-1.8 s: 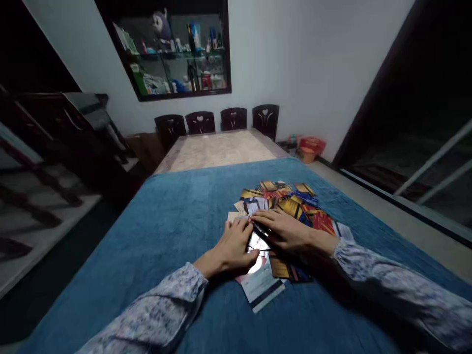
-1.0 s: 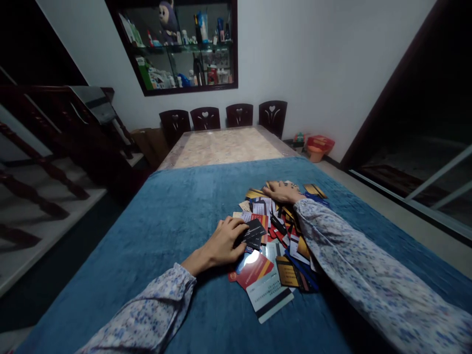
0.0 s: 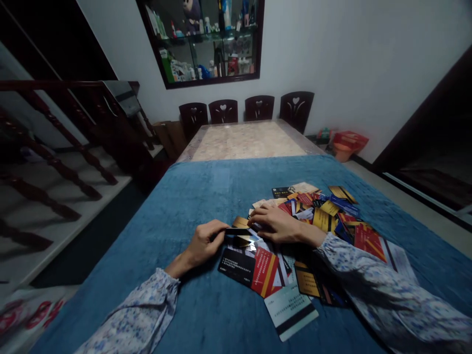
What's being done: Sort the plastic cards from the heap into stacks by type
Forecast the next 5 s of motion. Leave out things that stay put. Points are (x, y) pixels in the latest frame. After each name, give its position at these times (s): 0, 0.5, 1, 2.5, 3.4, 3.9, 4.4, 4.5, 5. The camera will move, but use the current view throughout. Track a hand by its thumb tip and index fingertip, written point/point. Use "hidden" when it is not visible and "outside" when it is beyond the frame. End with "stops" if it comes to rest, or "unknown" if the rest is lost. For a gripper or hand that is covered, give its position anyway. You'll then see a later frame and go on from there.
black card with white lettering: (237, 232) (238, 222) (241, 213) (224, 166) stops
left hand: (224, 232)/(232, 233) (227, 219)/(234, 219) (235, 211)/(241, 205) (219, 170)/(218, 163) (221, 169)/(221, 165) (219, 170)/(219, 164) (233, 179)/(237, 174) (246, 192)/(252, 186) (253, 235)/(266, 232)
right hand: (259, 233)/(249, 229) (254, 227)/(247, 226) (252, 212)/(246, 214) (228, 174)/(227, 164) (229, 168)/(230, 164) (234, 168)/(231, 164) (251, 165)/(247, 162) (257, 175)/(253, 173) (272, 225)/(260, 216)

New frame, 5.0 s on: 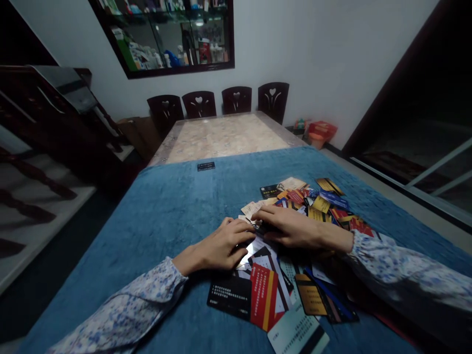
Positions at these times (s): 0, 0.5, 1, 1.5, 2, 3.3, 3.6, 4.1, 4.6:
pale lilac card: (253, 247) (250, 245) (251, 243) (250, 233) (246, 228) (206, 178) (206, 176) stops
left hand: (246, 251)/(260, 244) (242, 255)/(251, 244) (238, 244)/(242, 246) (234, 234)/(242, 231) (231, 232)/(241, 221) (201, 186)/(202, 177) (201, 184)/(200, 178) (201, 183)/(202, 179) (209, 189)/(213, 177)
right hand: (266, 235)/(251, 226) (263, 244)/(253, 237) (259, 242)/(251, 242) (261, 236)/(250, 237) (263, 229)/(250, 217) (214, 185)/(213, 176) (213, 182)/(213, 176) (214, 181)/(215, 179) (218, 179)/(216, 172)

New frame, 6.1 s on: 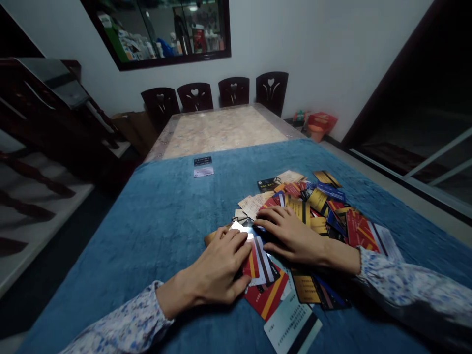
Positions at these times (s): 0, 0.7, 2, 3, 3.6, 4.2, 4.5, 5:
red card with pale lettering: (251, 261) (260, 262) (234, 224) (232, 224) (232, 225) (231, 197) (227, 171) (225, 159)
left hand: (249, 279)/(257, 249) (262, 286)/(266, 278) (220, 229)/(225, 224) (222, 236)/(224, 214) (220, 237)/(224, 215) (221, 208)/(225, 190) (221, 180)/(221, 172) (220, 166)/(219, 161)
right hand: (263, 244)/(252, 225) (257, 247)/(246, 252) (251, 223)/(239, 218) (250, 230)/(235, 211) (249, 230)/(234, 215) (245, 204)/(236, 193) (239, 175)/(235, 173) (234, 163)/(232, 161)

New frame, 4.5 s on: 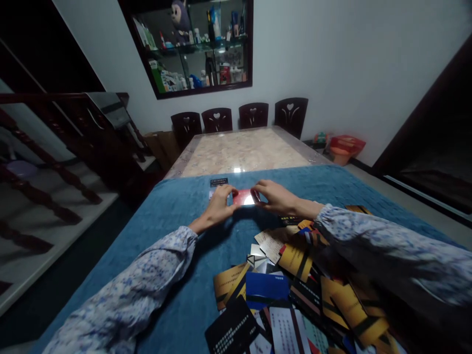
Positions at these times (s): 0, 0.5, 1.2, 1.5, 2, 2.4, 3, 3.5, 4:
red card with pale lettering: (246, 197) (243, 182) (244, 189) (243, 191) stops
pale lilac card: (289, 331) (289, 331) (289, 331) (289, 331) (289, 331) (289, 331) (289, 331) (277, 312) (277, 320)
gold card with black stripe: (296, 263) (296, 263) (296, 263) (296, 263) (296, 263) (296, 263) (292, 255) (287, 267) (291, 290)
left hand: (238, 205)/(239, 197) (237, 188)/(237, 183) (238, 196)/(238, 189) (235, 197)/(237, 189) (237, 197)/(240, 194) (249, 216)/(254, 205) (264, 292)/(269, 270) outside/(281, 296) outside/(289, 335)
right hand: (257, 202)/(254, 199) (252, 186)/(250, 184) (252, 193)/(250, 190) (252, 195)/(250, 192) (252, 196)/(250, 192) (256, 196)/(253, 189) (301, 278)/(287, 255) (299, 294)/(284, 267) (318, 313)/(279, 279)

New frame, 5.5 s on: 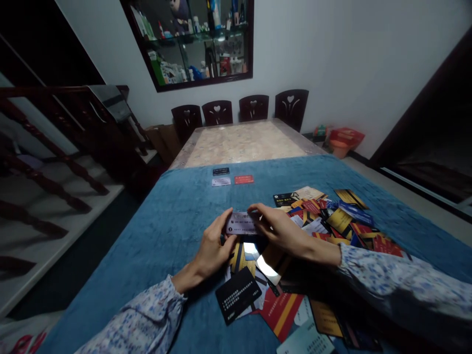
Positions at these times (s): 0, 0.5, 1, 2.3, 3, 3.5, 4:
pale lilac card: (242, 223) (228, 204) (219, 185) (220, 180) stops
left hand: (233, 234)/(233, 210) (220, 214)/(220, 196) (214, 193)/(215, 183) (213, 188)/(216, 183) (213, 188)/(217, 183) (213, 187)/(215, 179) (220, 203)/(225, 195)
right hand: (257, 221)/(246, 215) (241, 211)/(232, 196) (229, 192)/(226, 185) (228, 185)/(227, 183) (228, 185)/(227, 183) (233, 181)/(229, 174) (253, 202)/(248, 199)

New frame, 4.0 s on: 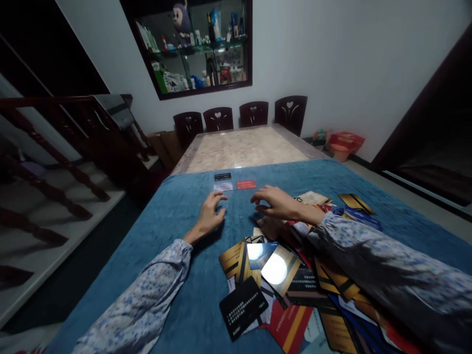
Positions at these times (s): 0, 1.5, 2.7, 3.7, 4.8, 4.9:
glossy blue card: (260, 255) (253, 244) (259, 266) (249, 207) (241, 174) (241, 174)
left hand: (223, 210)/(228, 201) (242, 242)/(245, 247) (254, 286)/(248, 263) (242, 217)/(244, 202) (237, 180)/(236, 175) (237, 180)/(236, 176)
right hand: (257, 208)/(251, 205) (265, 241)/(261, 244) (278, 269)/(262, 252) (262, 215)/(252, 202) (250, 177)/(245, 173) (250, 178)/(246, 173)

